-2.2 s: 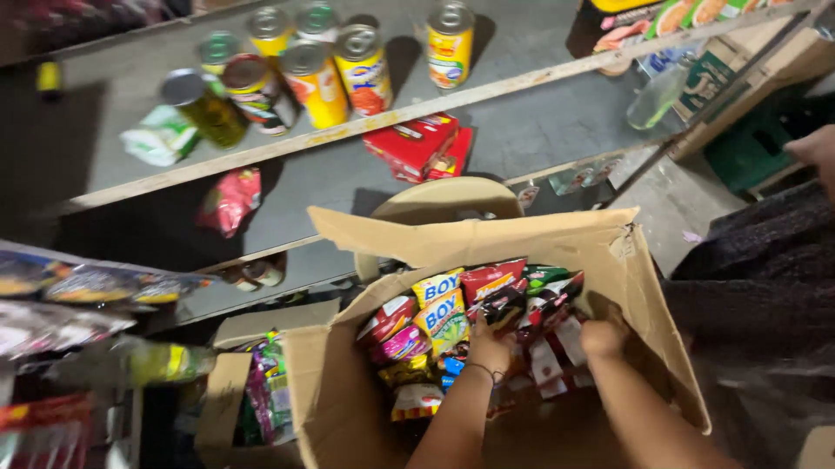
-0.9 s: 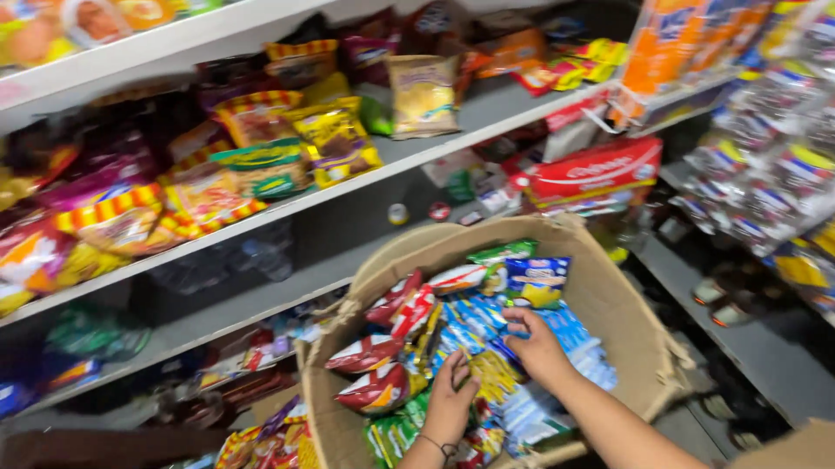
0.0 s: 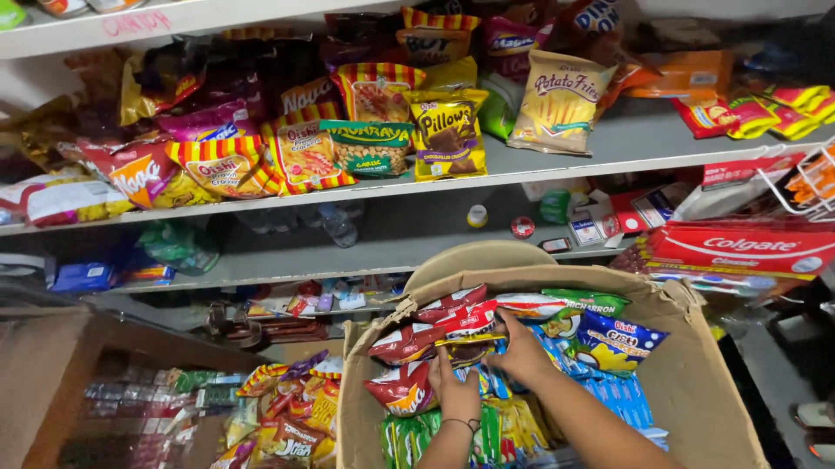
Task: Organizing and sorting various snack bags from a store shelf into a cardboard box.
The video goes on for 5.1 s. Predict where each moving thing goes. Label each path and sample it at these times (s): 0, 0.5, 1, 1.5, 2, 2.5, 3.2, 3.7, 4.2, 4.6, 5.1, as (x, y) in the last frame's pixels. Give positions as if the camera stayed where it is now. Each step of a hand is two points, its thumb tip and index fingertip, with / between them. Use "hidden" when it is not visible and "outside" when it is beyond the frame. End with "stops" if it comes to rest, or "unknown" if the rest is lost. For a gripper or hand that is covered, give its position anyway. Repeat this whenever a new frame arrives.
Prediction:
yellow Pillows bag bunched with red snack bag: (470, 339) (479, 349) (563, 426) outside outside outside outside outside stops
pair of dark red Nova chip bags: (403, 366) (403, 366) (403, 366) (403, 366) (403, 366) (403, 366) (403, 366) (403, 366) (403, 366) (403, 366) (436, 359)
left hand: (475, 373)/(435, 348) (477, 368)/(436, 353) (529, 393)/(540, 384) outside outside outside outside outside (594, 412)/(579, 374) (429, 405)/(403, 404) (427, 382)/(405, 359)
right hand: (484, 363)/(496, 310) (499, 349)/(504, 333) (591, 407)/(596, 381) outside outside outside outside outside (629, 410)/(626, 382) (469, 399)/(477, 357) (455, 391)/(460, 354)

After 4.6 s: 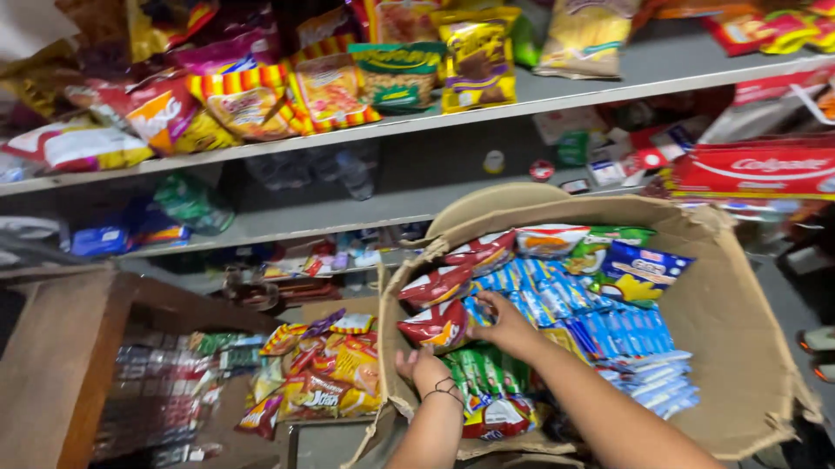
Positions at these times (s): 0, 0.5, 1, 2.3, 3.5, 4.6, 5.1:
pair of dark red Nova chip bags: (434, 309) (433, 305) (465, 319) outside outside hidden hidden
left hand: (431, 345)/(405, 346) (429, 324)/(405, 303) (456, 330)/(438, 306) outside outside (584, 412)/(580, 360) (462, 272)/(439, 248)
right hand: (470, 334)/(477, 295) (456, 329)/(460, 294) (482, 317)/(485, 295) outside outside (602, 410)/(606, 376) (547, 281)/(566, 257)

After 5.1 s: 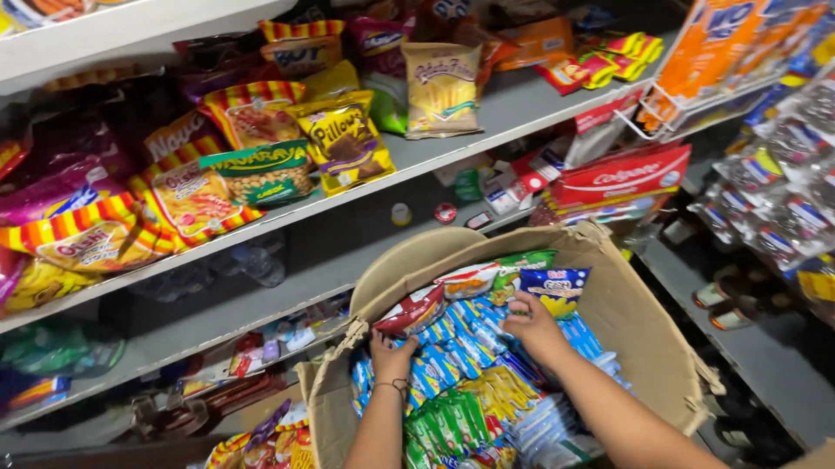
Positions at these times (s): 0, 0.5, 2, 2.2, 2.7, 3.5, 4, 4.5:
red Nova bag bunched with white-orange snack bag: (437, 297) (433, 280) (572, 378) (669, 436) outside outside outside outside
left hand: (416, 337)/(385, 316) (415, 307)/(396, 295) (561, 371)/(552, 343) (652, 430)/(646, 394) outside outside outside outside
right hand: (503, 326)/(514, 294) (472, 253)/(477, 255) (607, 389)/(614, 360) (719, 462)/(719, 428) outside outside outside outside

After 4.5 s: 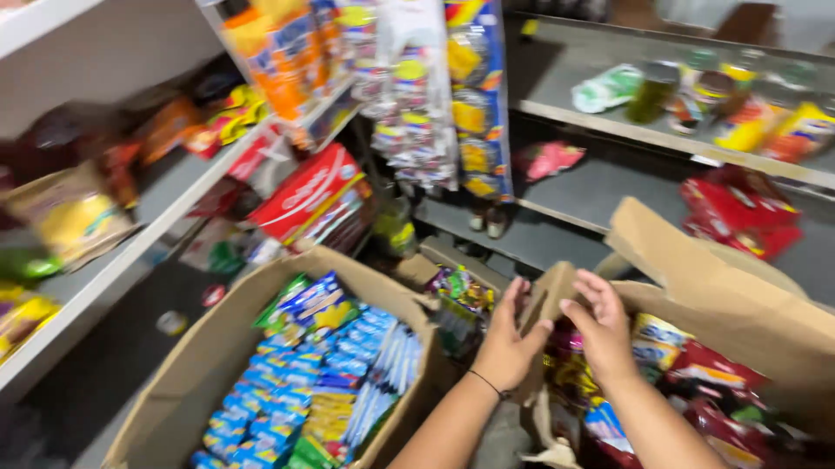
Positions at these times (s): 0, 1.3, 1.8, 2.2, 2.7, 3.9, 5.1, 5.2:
blue Oishi cracker bag bunched with green chicharron bag: (311, 304) (307, 310) (298, 319) (312, 309) (470, 310) (588, 382) hidden hidden
left hand: (548, 327)/(518, 282) (278, 329)/(244, 330) (274, 330)/(244, 323) (282, 316)/(245, 298) (439, 321)/(413, 273) (578, 377)/(550, 328) (332, 394)/(288, 357) (307, 409)/(265, 377)
right hand: (565, 305)/(578, 275) (307, 314)/(311, 282) (283, 316)/(280, 299) (296, 310)/(303, 282) (469, 320)/(492, 285) (616, 395)/(648, 382) (348, 378)/(347, 343) (329, 394)/(326, 361)

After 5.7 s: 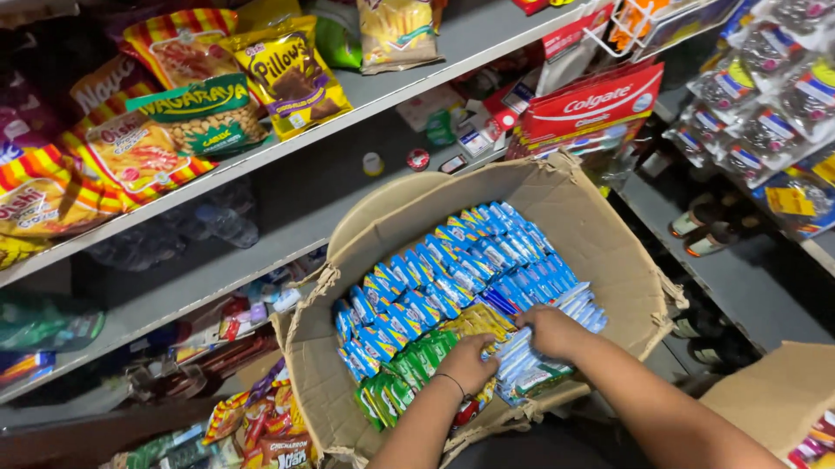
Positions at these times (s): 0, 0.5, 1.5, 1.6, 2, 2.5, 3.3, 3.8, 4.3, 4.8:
stack of light blue Nescafe sachets: (538, 354) (533, 342) (536, 247) (525, 259) (520, 311) (527, 263) (523, 307) (515, 286) (534, 262) (525, 268)
left hand: (499, 359)/(491, 335) (491, 323)/(490, 317) (511, 321)/(500, 295) (497, 303)/(489, 284) (502, 304)/(489, 273) (488, 334)/(492, 291) (498, 306)/(476, 261) (462, 313)/(440, 254) (511, 339)/(509, 310) (468, 281)/(473, 272)
right hand: (534, 339)/(518, 323) (541, 336)/(531, 331) (590, 241)/(564, 224) (578, 256)/(557, 235) (537, 304)/(551, 262) (567, 246)/(542, 238) (543, 293)/(547, 267) (547, 285)/(529, 264) (594, 255)/(550, 237) (574, 260)/(542, 248)

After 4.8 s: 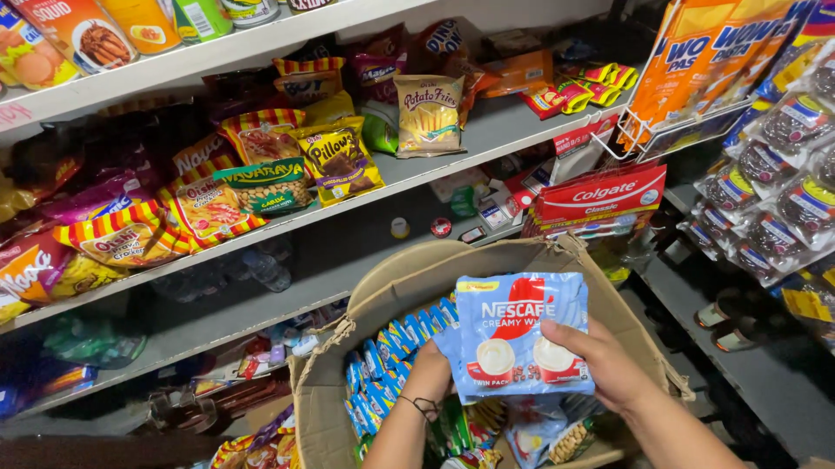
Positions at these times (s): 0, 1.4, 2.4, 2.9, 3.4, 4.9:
stack of light blue Nescafe sachets: (522, 335) (543, 302) (522, 329) (531, 374) (579, 445) outside
left hand: (465, 338)/(472, 332) (478, 358)/(490, 353) (445, 354)/(482, 359) (444, 355)/(488, 332) (538, 431)/(555, 363) outside
right hand: (551, 326)/(529, 315) (582, 297)/(545, 277) (544, 333)/(545, 292) (559, 371)/(555, 333) (627, 466)/(608, 402) outside

